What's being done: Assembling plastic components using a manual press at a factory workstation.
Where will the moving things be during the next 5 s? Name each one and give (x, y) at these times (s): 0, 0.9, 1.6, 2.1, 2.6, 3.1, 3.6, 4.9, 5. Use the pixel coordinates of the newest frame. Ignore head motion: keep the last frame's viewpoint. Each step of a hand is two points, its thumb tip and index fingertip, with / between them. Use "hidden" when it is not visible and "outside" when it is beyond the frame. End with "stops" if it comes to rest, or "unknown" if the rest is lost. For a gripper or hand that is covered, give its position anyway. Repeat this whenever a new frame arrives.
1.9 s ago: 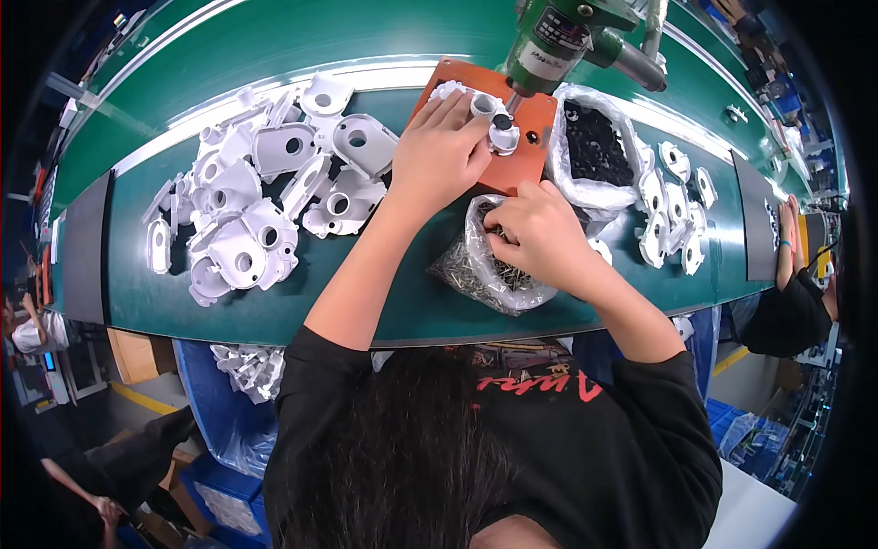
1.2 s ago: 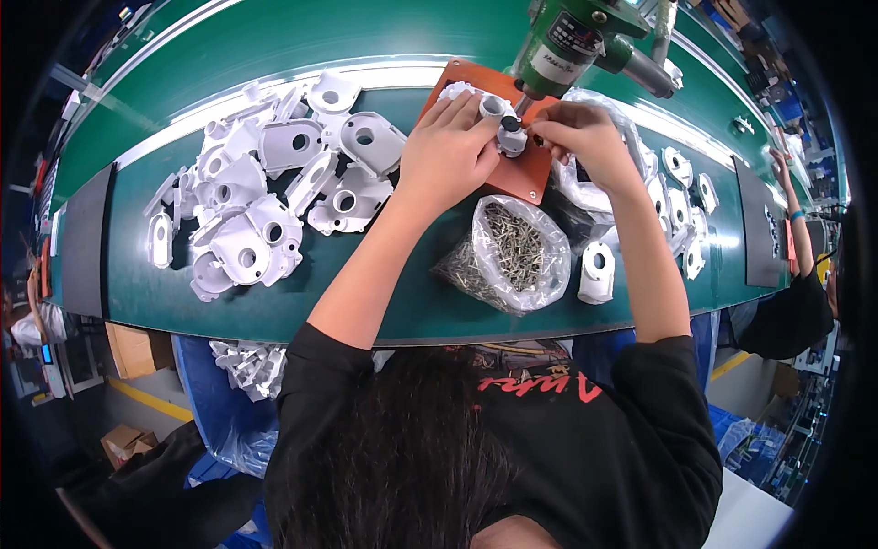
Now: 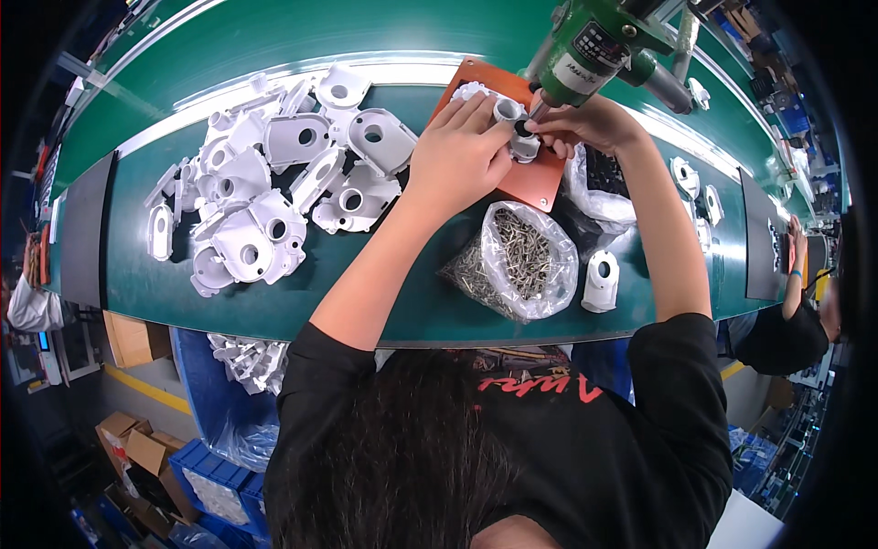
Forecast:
white plastic housing assembly: (506, 117) (504, 111) (500, 116) (503, 118) (508, 119) (379, 15) (545, 25) stops
white plastic housing: (380, 139) (380, 139) (380, 139) (380, 139) (380, 139) (380, 139) (375, 126) (569, 221) (539, 224)
white plastic cover plate: (660, 253) (660, 253) (660, 253) (660, 253) (660, 253) (669, 254) (683, 249) (621, 244) (595, 246)
metal press lever with red knob: (687, 34) (686, 26) (691, 167) (688, 51) stops
left hand: (500, 142)/(502, 125) (502, 136)/(504, 122) (498, 146)/(498, 132) (495, 138)/(488, 100) (492, 118)/(486, 68) (356, 84)/(346, 54) (367, 112)/(353, 101) (569, 279)/(552, 218) (571, 268)/(545, 201)

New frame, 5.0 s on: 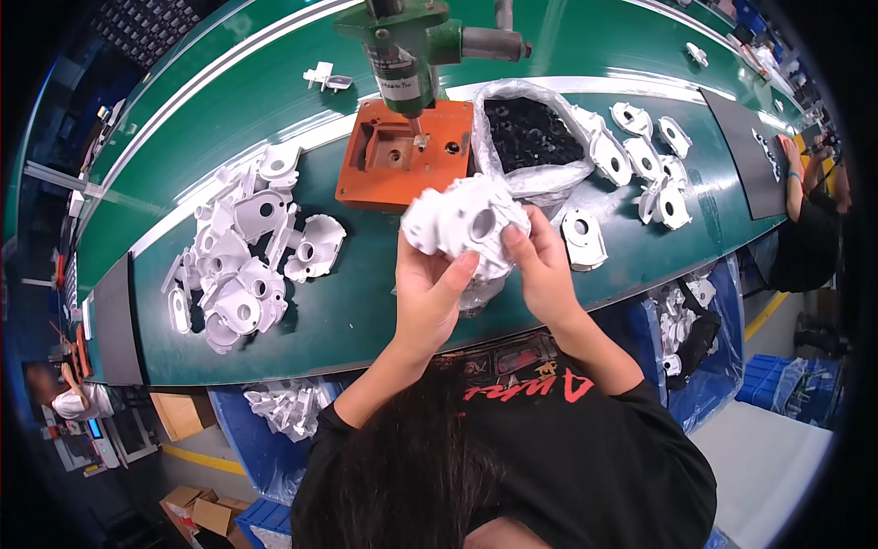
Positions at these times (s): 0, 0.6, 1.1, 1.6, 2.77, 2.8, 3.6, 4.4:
white plastic housing: (442, 224) (403, 143) stops
white plastic cover plate: (484, 225) (417, 151) (420, 157) stops
small metal pin: hidden hidden hidden hidden (436, 245) (437, 245) (455, 123) (429, 132)
left hand: (465, 253)/(433, 202) (385, 170)/(385, 146) (400, 164)/(398, 148) (403, 162)/(396, 145) stops
right hand: (511, 225)/(497, 214) (531, 146)/(531, 137) (532, 143)/(530, 143) (447, 132)/(443, 121) (453, 246)/(445, 235) (454, 251)/(447, 240) (463, 134)/(458, 129) (430, 136)/(436, 132)

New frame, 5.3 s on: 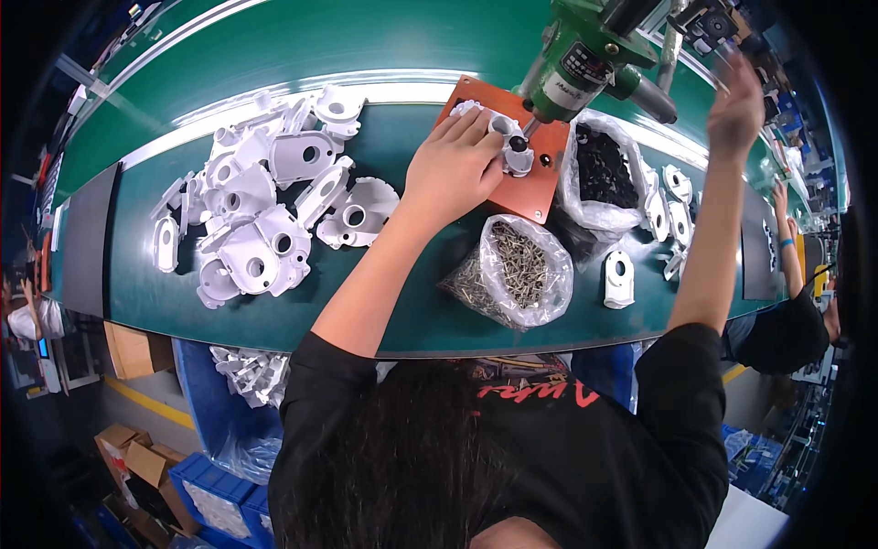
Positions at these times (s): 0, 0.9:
white plastic housing: (503, 136) (500, 167)
white plastic cover plate: (519, 161) (510, 194)
metal press lever with red knob: (672, 48) (770, 187)
right hand: (735, 66)/(723, 46) (788, 77)/(780, 77)

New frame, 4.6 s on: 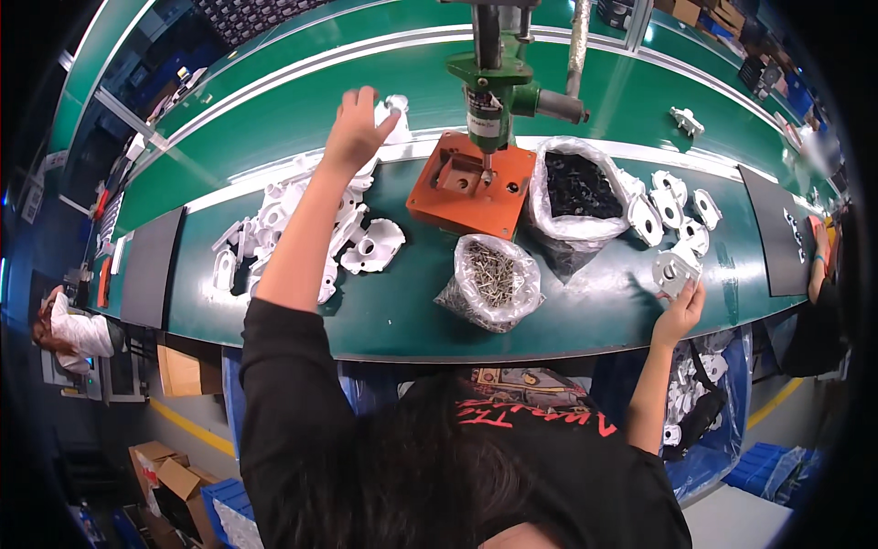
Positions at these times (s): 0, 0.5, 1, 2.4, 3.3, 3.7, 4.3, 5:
white plastic housing: (391, 119) (458, 84) (458, 84) (458, 84) (458, 84) (458, 84) hidden hidden
white plastic housing: (372, 247) (380, 238) (504, 284) (476, 170) stops
white plastic cover plate: (398, 126) (394, 94) (394, 94) hidden hidden hidden hidden hidden
white plastic cover plate: (675, 272) (611, 256) (537, 259) (483, 176) (481, 183) (484, 192) (492, 189) (497, 189)
small black plastic cap: hidden hidden hidden hidden (528, 173) (491, 166) (487, 178) (487, 178)
left hand: (397, 121)/(379, 100) (370, 252)/(371, 232) (490, 235)/(509, 233) (465, 191)/(460, 183) (458, 192)/(460, 183) (467, 198)/(463, 193) (465, 192)/(460, 193) (468, 193)/(466, 187)
right hand: (689, 283)/(687, 273) (630, 263)/(621, 248) (564, 262)/(541, 237) (571, 199)/(571, 189) (532, 184)/(529, 173) (502, 173)/(501, 162) (501, 216)/(500, 205) (491, 254)/(492, 249)

